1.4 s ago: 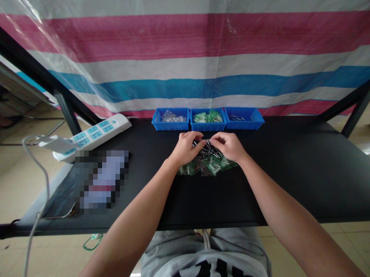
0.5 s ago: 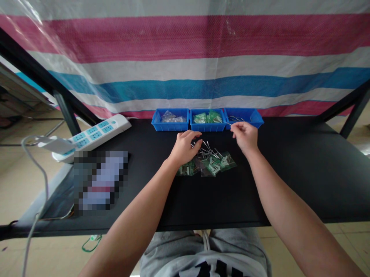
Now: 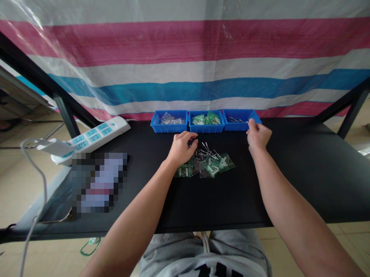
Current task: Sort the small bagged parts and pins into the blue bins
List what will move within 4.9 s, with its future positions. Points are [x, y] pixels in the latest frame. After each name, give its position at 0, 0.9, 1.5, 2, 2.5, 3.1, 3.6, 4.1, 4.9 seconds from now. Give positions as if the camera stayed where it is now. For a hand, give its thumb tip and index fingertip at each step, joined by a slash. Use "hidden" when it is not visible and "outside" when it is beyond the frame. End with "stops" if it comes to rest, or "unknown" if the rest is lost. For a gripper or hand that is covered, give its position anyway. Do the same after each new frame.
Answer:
thin metal pin: hidden hidden hidden hidden [204, 146] [204, 141] [205, 144] [229, 122] hidden
left hand: [196, 140]/[198, 137] [195, 143]/[199, 138] [197, 142]/[199, 138] [197, 143]/[199, 140] [201, 142]/[201, 146] [198, 140]/[200, 141] stops
right hand: [252, 120]/[247, 129] [209, 146]/[204, 145] [209, 145]/[210, 145] [210, 145]/[213, 149] [206, 145]/[207, 149] [206, 142]/[209, 149] [209, 144]/[208, 148] [233, 126]/[234, 127] [230, 126]/[230, 128]

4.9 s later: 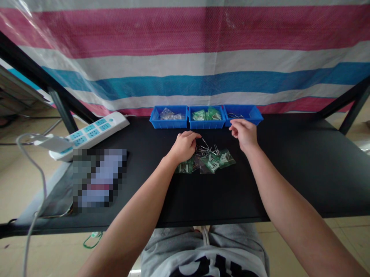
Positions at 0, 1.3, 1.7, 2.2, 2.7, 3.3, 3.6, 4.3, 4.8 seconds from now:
thin metal pin: hidden [204, 138] [206, 137] [205, 139] [227, 123] [241, 117] hidden hidden hidden
left hand: [193, 140]/[201, 138] [202, 137]/[199, 144] [202, 137]/[203, 139] [203, 140]/[201, 141] [200, 141]/[202, 134] [200, 142]/[202, 135] [199, 142]/[202, 135] [191, 139]/[197, 135] [193, 140]/[198, 138]
right hand: [231, 122]/[231, 124] [206, 138]/[207, 140] [208, 134]/[210, 143] [206, 137]/[208, 142] [229, 124]/[230, 124] [244, 123]/[247, 119] [246, 122]/[247, 112] [227, 128]/[226, 126] [208, 149]/[210, 151]

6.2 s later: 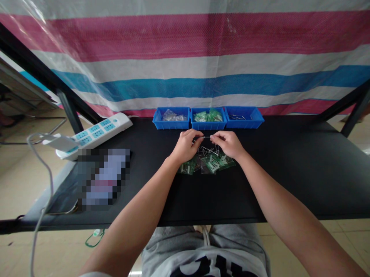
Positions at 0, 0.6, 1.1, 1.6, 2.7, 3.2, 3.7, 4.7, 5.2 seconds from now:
thin metal pin: [206, 138] [206, 140] [206, 139] [216, 127] hidden hidden hidden hidden hidden
thin metal pin: hidden hidden hidden hidden hidden [207, 149] [214, 139] [208, 138] [209, 137]
left hand: [202, 138]/[202, 137] [203, 139]/[202, 141] [202, 138]/[203, 142] [200, 140]/[201, 132] [192, 143]/[200, 140] [196, 143]/[201, 141] [202, 143]/[204, 141] [207, 143]/[206, 141] [204, 141]/[204, 138]
right hand: [210, 137]/[211, 143] [209, 137]/[210, 145] [208, 139]/[210, 143] [220, 128]/[222, 133] [222, 132]/[221, 133] [211, 151]/[214, 153] [212, 140]/[214, 143] [210, 138]/[211, 139] [214, 136]/[215, 139]

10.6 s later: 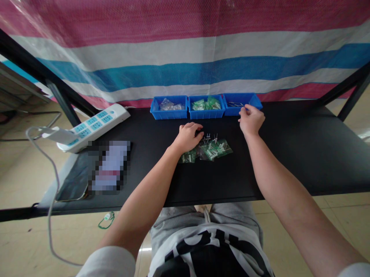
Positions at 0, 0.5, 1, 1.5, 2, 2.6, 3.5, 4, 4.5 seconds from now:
thin metal pin: hidden hidden hidden hidden hidden [205, 129] [205, 126] [221, 111] hidden
left hand: [202, 133]/[203, 129] [202, 136]/[204, 136] [202, 133]/[204, 136] [201, 133]/[204, 136] [202, 133]/[204, 135] [202, 128]/[201, 134] [202, 124]/[202, 130] [201, 129]/[202, 124] [200, 130]/[203, 128]
right hand: [243, 108]/[243, 105] [213, 126]/[211, 126] [206, 136]/[205, 137] [204, 141]/[204, 140] [205, 138]/[208, 140] [206, 129]/[209, 132] [208, 127]/[208, 128] [225, 116]/[225, 116] unknown

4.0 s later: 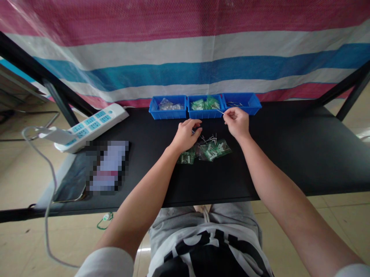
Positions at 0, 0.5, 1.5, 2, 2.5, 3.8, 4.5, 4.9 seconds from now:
left hand: [200, 129]/[201, 124] [199, 130]/[202, 128] [201, 135]/[203, 133] [199, 135]/[203, 134] [198, 136]/[204, 134] [199, 132]/[203, 130] [201, 127]/[201, 130] [201, 128]/[199, 128]

